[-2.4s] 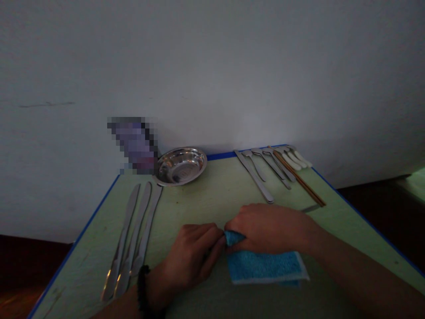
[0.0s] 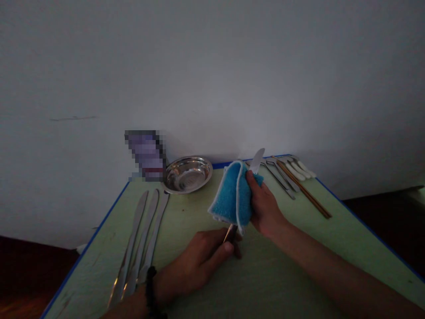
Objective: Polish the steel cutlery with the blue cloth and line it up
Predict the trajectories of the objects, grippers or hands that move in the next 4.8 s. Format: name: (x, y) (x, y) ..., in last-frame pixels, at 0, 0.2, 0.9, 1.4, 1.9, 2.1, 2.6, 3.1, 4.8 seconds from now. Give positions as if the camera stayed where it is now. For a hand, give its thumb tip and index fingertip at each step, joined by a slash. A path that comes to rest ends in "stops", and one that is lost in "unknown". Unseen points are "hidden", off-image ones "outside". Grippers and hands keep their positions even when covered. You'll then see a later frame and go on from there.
blue cloth: (234, 195) (239, 189) (251, 188) (249, 191) (232, 207) (231, 206) (227, 199) (226, 198) (235, 195)
steel table knife: (243, 197) (241, 208) (237, 218) (238, 217) (233, 234) (230, 232) (229, 203) (230, 200) (227, 219)
left hand: (232, 243)/(238, 261) (232, 242)/(224, 265) (233, 243)/(223, 264) (231, 239)/(235, 244) (231, 256)/(226, 262) (228, 248)/(226, 258) (212, 210)/(212, 232) (220, 219)/(221, 227) (225, 232)/(222, 234)
right hand: (248, 171)/(238, 175) (253, 167)/(244, 171) (256, 167)/(248, 173) (253, 170)/(246, 177) (237, 182)/(232, 189) (237, 183)/(232, 190) (245, 184)/(237, 186) (242, 183)/(232, 186) (256, 176)/(242, 184)

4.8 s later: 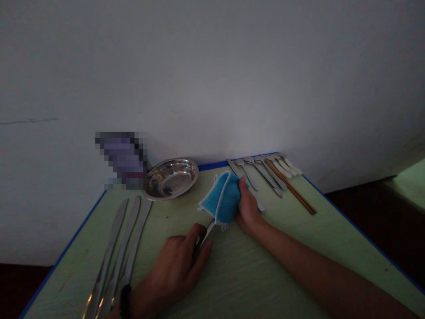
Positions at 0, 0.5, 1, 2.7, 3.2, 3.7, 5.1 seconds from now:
blue cloth: (222, 198) (215, 205) (236, 186) (236, 188) hidden hidden (293, 241)
steel table knife: (212, 225) (217, 213) (222, 216) (219, 223) (228, 219) (229, 204) (224, 221)
left hand: (210, 240)/(208, 242) (206, 235)/(207, 249) (208, 237)/(203, 257) (211, 241)/(201, 270) (212, 247)/(205, 273) (213, 249)/(207, 273) (185, 227)/(189, 228)
right hand: (242, 178)/(229, 186) (234, 182)/(221, 190) (256, 170)/(241, 176) (244, 167)/(237, 174) unknown

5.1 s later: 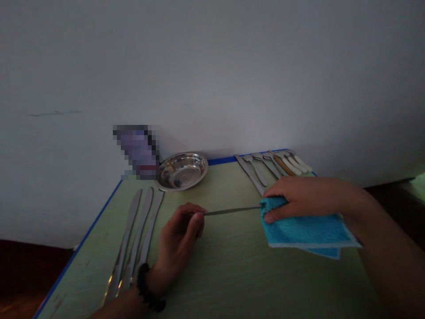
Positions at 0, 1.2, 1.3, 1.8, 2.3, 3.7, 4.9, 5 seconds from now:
blue cloth: (305, 230) (310, 228) (308, 230) (312, 236) (313, 241) (294, 242) (294, 246) (294, 246)
steel table knife: (236, 210) (227, 197) (227, 197) (226, 197) (226, 197) (228, 198) stops
left hand: (199, 213)/(202, 215) (199, 206)/(203, 205) (198, 204)/(203, 204) stops
right hand: (267, 220)/(274, 215) (267, 204)/(271, 206) (266, 207)/(269, 206) (265, 208)/(274, 212) (263, 213)/(272, 212) (252, 209)/(260, 209) stops

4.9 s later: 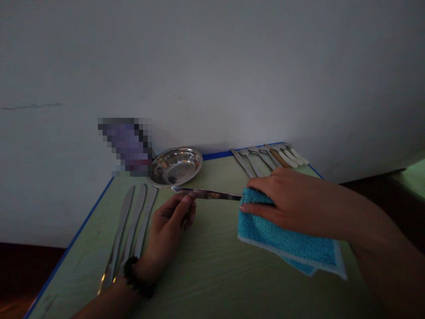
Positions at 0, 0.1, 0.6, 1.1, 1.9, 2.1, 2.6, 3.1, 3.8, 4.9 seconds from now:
blue cloth: (287, 240) (287, 240) (288, 240) (280, 231) (313, 215) (272, 237) (246, 256) stops
steel table knife: (221, 196) (221, 196) (221, 196) (223, 200) (217, 200) (199, 199) (160, 181) (261, 147) (248, 171) (237, 181)
left hand: (192, 199)/(196, 202) (191, 199)/(196, 202) (192, 201)/(195, 207) (195, 206)/(198, 214) (189, 199)/(190, 216) (165, 182)/(167, 199) (98, 125)/(117, 145) (234, 136)/(238, 140) (227, 158)/(229, 156) (237, 175)/(229, 162)
right hand: (242, 207)/(252, 204) (241, 206)/(252, 204) (242, 207)/(251, 205) (238, 209)/(249, 206) (266, 198)/(276, 202) (243, 219)/(254, 217) (221, 212)/(206, 192) (265, 149)/(265, 161) (244, 167)/(251, 178) (249, 216)/(245, 207)

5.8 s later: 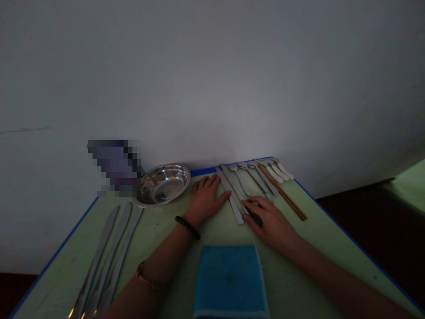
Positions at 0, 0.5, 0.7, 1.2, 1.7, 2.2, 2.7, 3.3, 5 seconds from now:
blue cloth: (230, 282) (230, 282) (230, 282) (230, 282) (212, 256) (188, 247) (188, 242) (190, 238) (202, 244)
steel table knife: (111, 259) (111, 259) (111, 259) (111, 259) (111, 259) (111, 259) (88, 278) (87, 269) (166, 234)
left hand: (229, 192)/(222, 178) (230, 190)/(224, 177) (230, 191)/(223, 178) (216, 196)/(218, 189) (157, 243)/(158, 238) (119, 244)/(117, 249) (118, 239)/(116, 244) (109, 237)/(108, 250) (175, 232)/(179, 237)
right hand: (246, 216)/(241, 202) (246, 214)/(241, 201) (246, 213)/(241, 200) (244, 228)/(236, 218) (202, 256)/(197, 242) (178, 282)/(178, 237) (183, 264)/(180, 236) (187, 251)/(182, 234) (202, 218)/(207, 210)

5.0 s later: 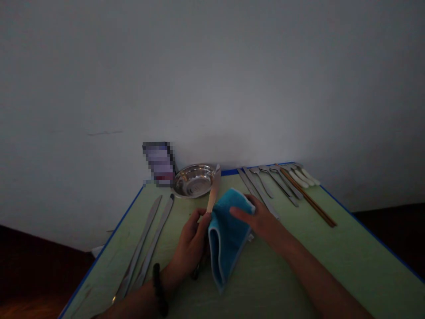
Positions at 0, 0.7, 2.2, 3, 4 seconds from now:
blue cloth: (230, 234) (232, 203) (219, 208) (219, 209) (227, 206)
steel table knife: (208, 215) (199, 216) (224, 209) (237, 212) (242, 221)
left hand: (213, 215)/(214, 222) (213, 220)/(214, 227) (221, 227)/(224, 242) (228, 237)/(229, 240) (229, 240)/(229, 255)
right hand: (234, 208)/(236, 203) (256, 187)/(241, 191) (231, 200)/(226, 202) (234, 202)/(226, 200) (242, 199)/(236, 195)

